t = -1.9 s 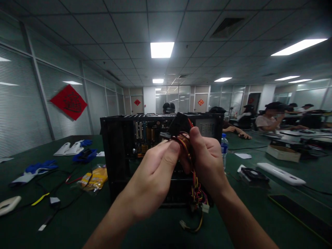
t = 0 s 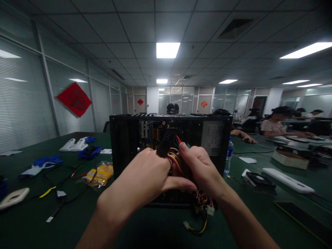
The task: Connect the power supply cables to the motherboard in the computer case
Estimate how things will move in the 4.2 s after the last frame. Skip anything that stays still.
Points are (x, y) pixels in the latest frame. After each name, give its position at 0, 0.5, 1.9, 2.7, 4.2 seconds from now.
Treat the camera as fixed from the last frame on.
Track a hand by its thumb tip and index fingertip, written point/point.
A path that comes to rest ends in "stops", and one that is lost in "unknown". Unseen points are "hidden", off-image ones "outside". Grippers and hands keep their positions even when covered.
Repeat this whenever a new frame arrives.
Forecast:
black ATX power connector with multicolored wires: (173, 147) (189, 139) (186, 135) (186, 135) (183, 135)
left hand: (198, 188)/(171, 182) (199, 178)/(193, 173) (180, 136)/(187, 151) (181, 136)/(182, 159) (178, 136)/(178, 162)
right hand: (179, 143)/(181, 182) (200, 131)/(192, 168) (193, 133)/(178, 167) (192, 134)/(179, 166) (181, 136)/(177, 151)

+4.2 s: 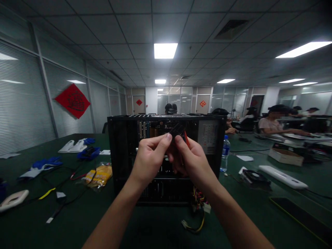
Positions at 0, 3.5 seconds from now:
black ATX power connector with multicolored wires: (177, 134) (163, 161)
left hand: (172, 136)/(172, 160) (164, 164)/(159, 166)

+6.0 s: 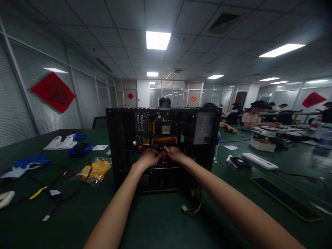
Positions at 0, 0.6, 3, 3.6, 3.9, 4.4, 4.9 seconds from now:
black ATX power connector with multicolored wires: (162, 154) (163, 154) (168, 161) (170, 155) (170, 153) (162, 156) (161, 155)
left hand: (162, 155)/(160, 160) (161, 156)/(161, 162) (165, 158)/(163, 163) (172, 162)/(168, 163) (171, 155)/(168, 160) (164, 145)/(161, 158) (163, 146)/(161, 156)
right hand: (165, 148)/(167, 155) (168, 149)/(170, 149) (170, 167)/(173, 167) (167, 142)/(169, 151) (169, 142)/(172, 150) (159, 158)/(165, 164) (159, 161)/(160, 163)

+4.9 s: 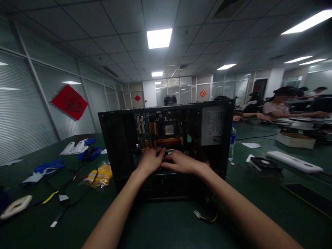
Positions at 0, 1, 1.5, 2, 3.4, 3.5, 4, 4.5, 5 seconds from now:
black ATX power connector with multicolored wires: (164, 158) (160, 157) (219, 117) (218, 122) (199, 128) (196, 130) (191, 131) (191, 134) (193, 142)
left hand: (165, 149)/(164, 159) (159, 137)/(155, 157) (162, 115)/(167, 129) (287, 183)/(205, 114) (212, 141)/(217, 138) (210, 143)/(216, 140) (203, 141)/(207, 142) (205, 140)/(208, 144) (210, 151)/(216, 143)
right hand: (161, 166)/(164, 168) (158, 169)/(172, 170) (223, 109)/(223, 136) (214, 116)/(213, 150) (193, 113)/(212, 145) (193, 118)/(206, 145) (186, 122)/(192, 141) (189, 125)/(191, 144) (187, 135)/(191, 152)

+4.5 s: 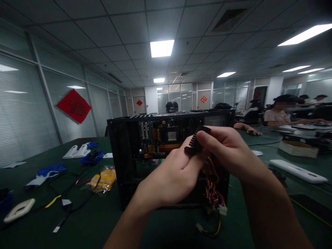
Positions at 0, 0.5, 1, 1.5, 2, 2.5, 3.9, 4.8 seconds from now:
black ATX power connector with multicolored wires: (196, 143) (198, 150) (196, 150) (193, 151) (198, 139) (206, 129) (197, 134) (205, 133)
left hand: (209, 149)/(211, 152) (214, 160)/(220, 152) (214, 166)/(216, 140) (217, 170)/(211, 150) (211, 162)/(194, 126) (197, 138)/(194, 145) (194, 135)/(193, 135) (202, 137)/(203, 138)
right hand: (195, 136)/(196, 152) (193, 144)/(196, 160) (190, 146)/(191, 161) (186, 146)/(189, 160) (185, 145)/(187, 148) (190, 129)/(199, 142) (205, 116)/(198, 143) (219, 116)/(204, 136)

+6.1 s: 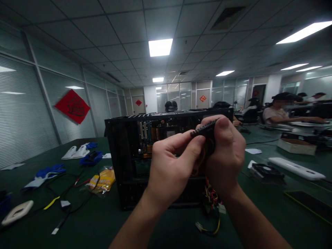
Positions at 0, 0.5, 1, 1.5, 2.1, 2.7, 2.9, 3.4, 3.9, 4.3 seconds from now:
black ATX power connector with multicolored wires: (207, 134) (207, 135) (207, 135) (207, 136) (207, 135) (203, 132) (193, 131) (178, 135) (179, 140) (175, 143)
left hand: (205, 139)/(211, 142) (204, 140)/(209, 146) (205, 140)/(210, 147) (205, 141)/(208, 146) (207, 141)/(211, 145) (203, 140)/(204, 143) (196, 137)/(197, 140) (177, 130)/(179, 131) (179, 130)/(180, 142) (177, 133)/(177, 142)
right hand: (222, 115)/(203, 134) (225, 115)/(204, 134) (223, 118)/(203, 134) (222, 119)/(203, 135) (221, 119)/(201, 132) (213, 117)/(195, 130) (203, 117)/(189, 129) (186, 131)/(175, 122) (191, 138)/(178, 126) (184, 140)/(174, 134)

